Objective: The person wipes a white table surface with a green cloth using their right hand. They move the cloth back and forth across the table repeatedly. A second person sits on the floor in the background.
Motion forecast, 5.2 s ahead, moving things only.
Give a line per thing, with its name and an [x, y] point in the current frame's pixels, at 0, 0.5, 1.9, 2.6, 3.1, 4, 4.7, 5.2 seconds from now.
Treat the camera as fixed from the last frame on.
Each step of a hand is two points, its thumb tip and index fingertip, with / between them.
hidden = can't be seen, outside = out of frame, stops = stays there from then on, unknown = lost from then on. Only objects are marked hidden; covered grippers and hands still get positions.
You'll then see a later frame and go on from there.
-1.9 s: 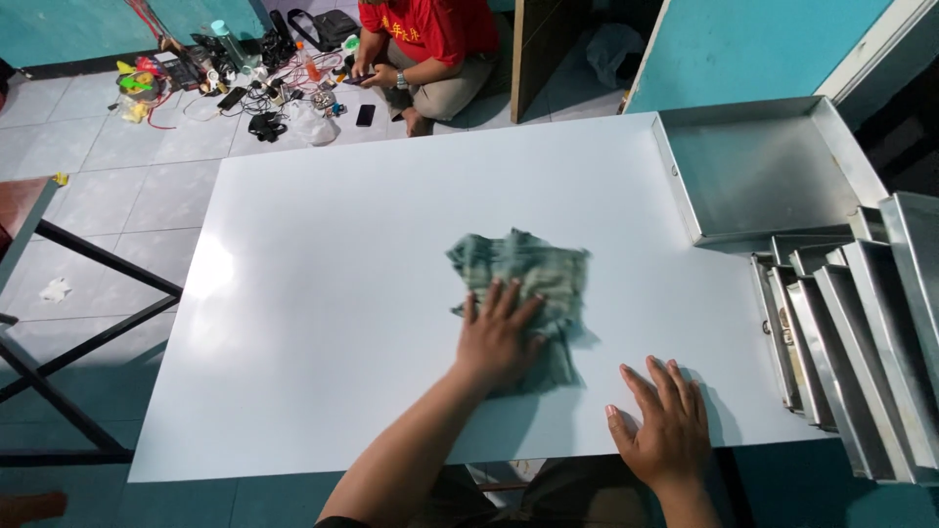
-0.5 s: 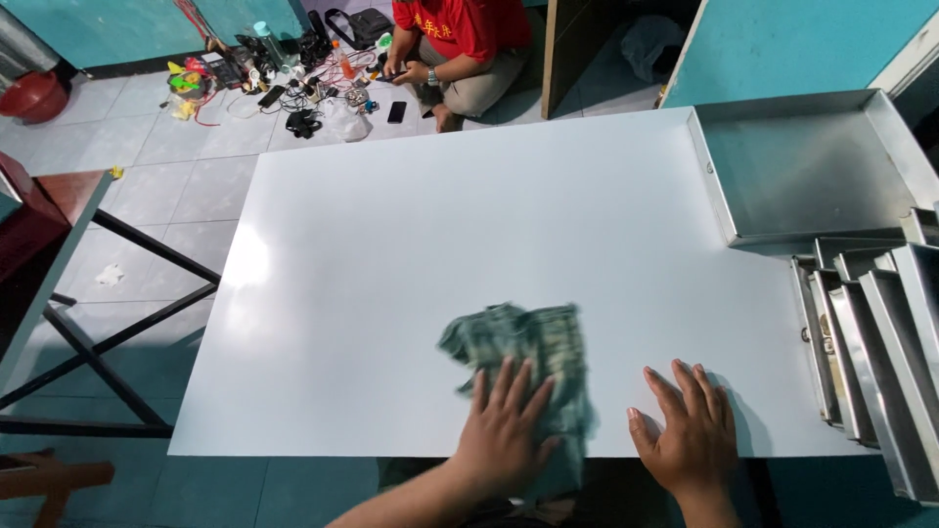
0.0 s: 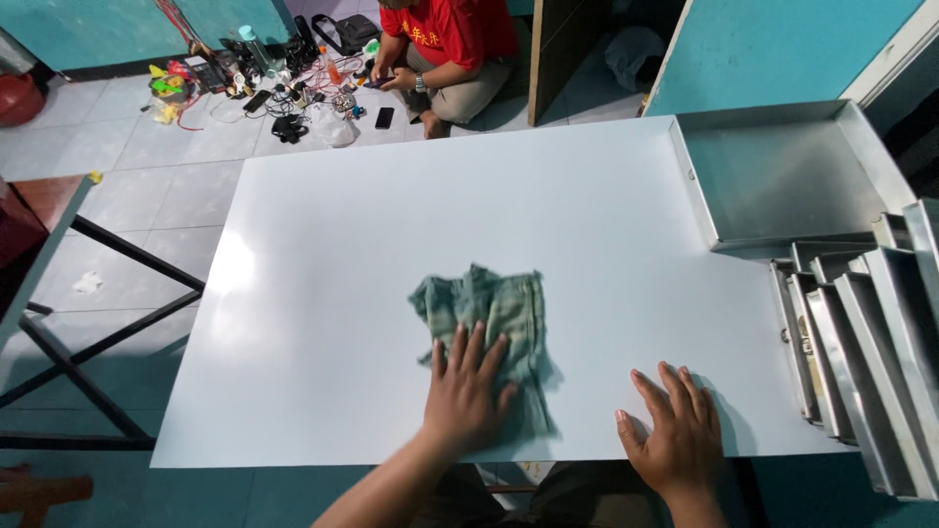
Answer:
green cloth: [484, 340] [522, 305] [516, 363] [498, 366] [471, 303] [483, 301] [544, 337] [427, 351]
left hand: [520, 384]/[504, 334] [550, 337]/[541, 296] [560, 408]/[541, 351] [542, 418]/[518, 359] [504, 330]/[486, 289] [516, 331]/[500, 288] [579, 376]/[570, 325] [463, 388]/[441, 342]

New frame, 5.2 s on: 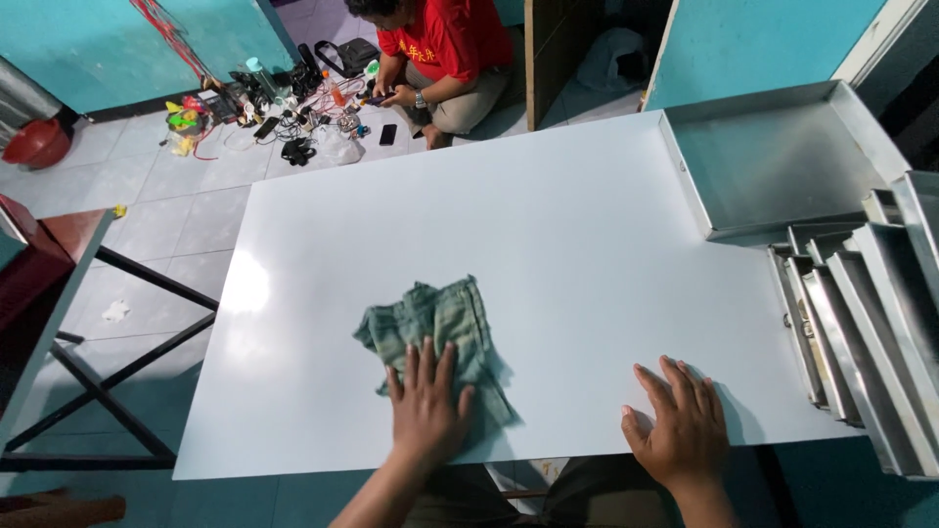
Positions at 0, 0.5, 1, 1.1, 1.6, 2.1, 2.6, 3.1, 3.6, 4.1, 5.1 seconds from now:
green cloth: [436, 352] [518, 307] [474, 367] [509, 355] [443, 338] [508, 301] [463, 366] [455, 302] [509, 355] [444, 320] [575, 321]
left hand: [472, 387]/[449, 343] [548, 333]/[535, 292] [519, 411]/[492, 358] [551, 394]/[532, 342] [476, 372]/[454, 329] [543, 331]/[526, 285] [508, 412]/[477, 357] [492, 328]/[467, 287] [559, 404]/[535, 344] [483, 349]/[457, 308] [511, 415]/[507, 407]
right hand: [628, 408]/[638, 371] [631, 408]/[641, 370] [627, 405]/[637, 369] [627, 404]/[637, 370] [628, 407]/[637, 374] [627, 407]/[637, 375] [625, 411]/[636, 373] [627, 413]/[636, 377] [620, 409]/[633, 376] [624, 414]/[637, 378] [534, 344]/[549, 300]

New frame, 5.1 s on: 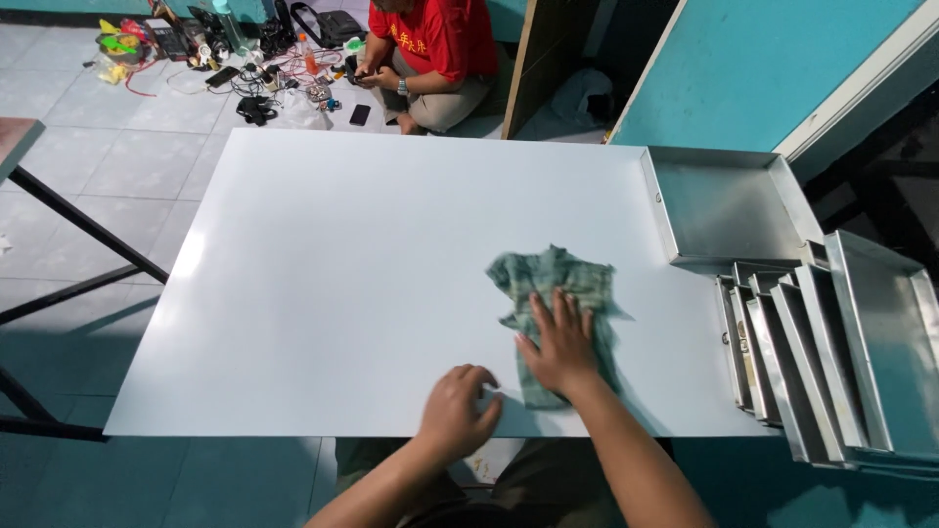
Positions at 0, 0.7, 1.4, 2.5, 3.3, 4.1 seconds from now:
green cloth: [558, 317] [631, 304] [633, 329] [548, 259] [553, 257] [540, 253]
left hand: [500, 396]/[494, 389] [411, 384]/[397, 395] [411, 391]/[394, 374] [401, 385]/[392, 374] [402, 388]/[393, 377] [404, 391]/[395, 385]
right hand: [518, 334]/[534, 295] [609, 317]/[619, 285] [621, 349]/[620, 311] [522, 284]/[522, 248] [524, 279]/[527, 242] [514, 274]/[515, 238]

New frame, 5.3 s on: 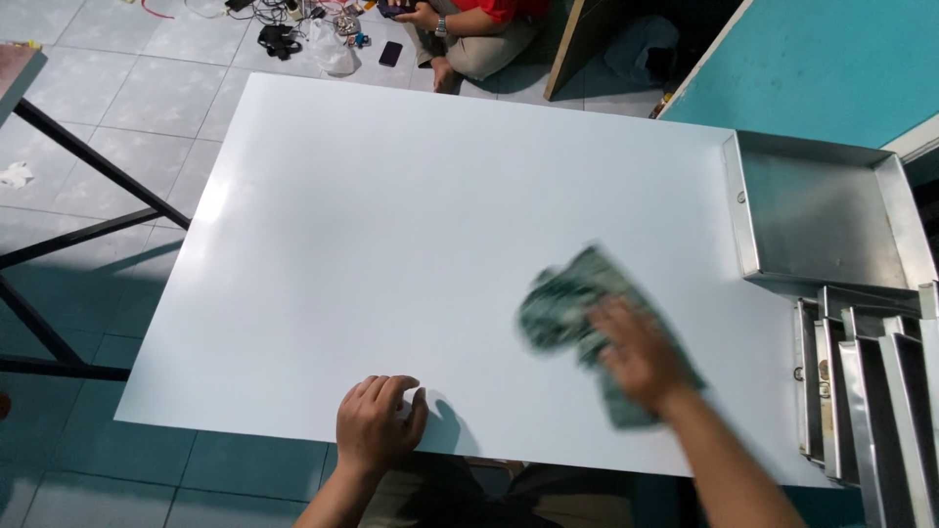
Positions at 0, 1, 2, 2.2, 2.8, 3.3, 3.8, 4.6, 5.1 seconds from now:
green cloth: [605, 329] [617, 263] [493, 315] [532, 344] [432, 299] [527, 215] [499, 307] [510, 294] [399, 342]
right hand: [606, 351]/[590, 313] [588, 278]/[604, 242] [469, 353]/[465, 305] [537, 383]/[512, 339] [417, 338]/[403, 290] [496, 236]/[512, 197] [508, 334]/[479, 299] [514, 317]/[489, 282] [419, 389]/[372, 352]

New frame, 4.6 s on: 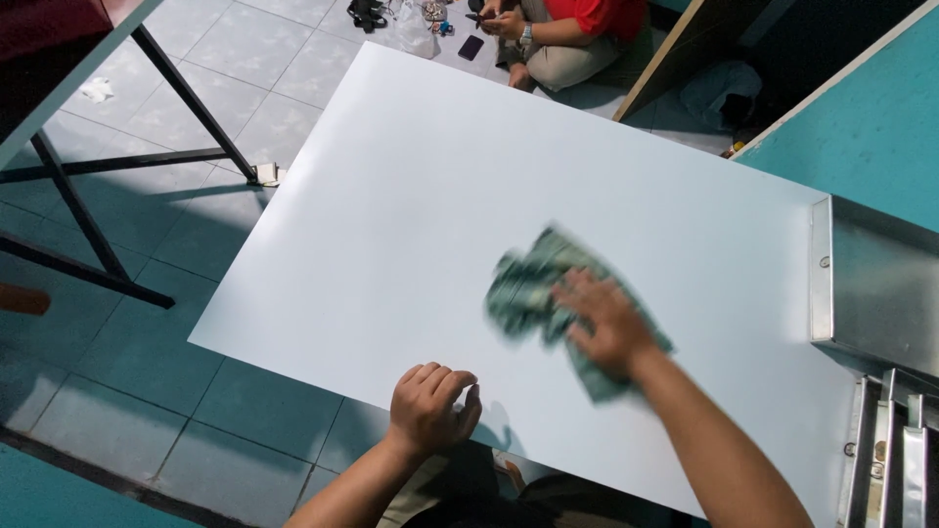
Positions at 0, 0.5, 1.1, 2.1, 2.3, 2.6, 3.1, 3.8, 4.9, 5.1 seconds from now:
green cloth: [572, 305] [457, 328] [496, 289] [360, 305] [484, 346] [471, 236] [440, 349] [354, 324] [502, 362] [499, 271]
left hand: [472, 384]/[470, 385] [471, 382]/[464, 381] [459, 378]/[461, 374] [414, 316]/[385, 274] [527, 386]/[525, 329] [513, 259]/[494, 218] [480, 386]/[471, 330] [403, 337]/[374, 295] [541, 404]/[541, 347] [526, 303]/[525, 257]
right hand: [571, 330]/[554, 289] [467, 378]/[430, 332] [468, 314]/[470, 267] [629, 434]/[622, 431] [625, 435]/[617, 430] [625, 437]/[619, 431] [620, 440]/[612, 436] stops

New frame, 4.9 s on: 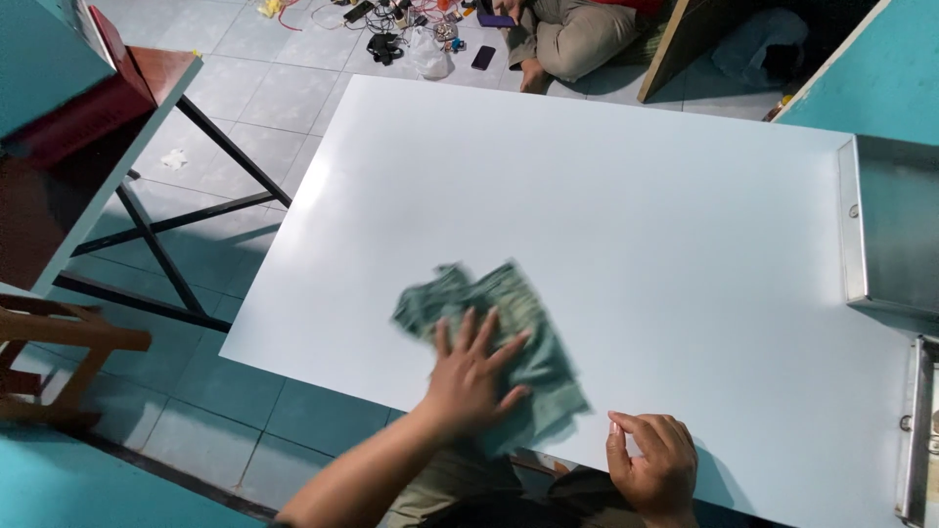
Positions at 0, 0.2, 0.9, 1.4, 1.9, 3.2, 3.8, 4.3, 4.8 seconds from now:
green cloth: [490, 349] [487, 263] [498, 343] [355, 306] [485, 262] [357, 342] [345, 213] [387, 356] [374, 245]
left hand: [531, 388]/[530, 331] [517, 291]/[512, 246] [537, 379]/[540, 323] [399, 314]/[376, 279] [513, 289]/[508, 247] [398, 361]/[381, 318] [381, 222]/[360, 193] [418, 385]/[407, 334] [408, 263]/[393, 230]

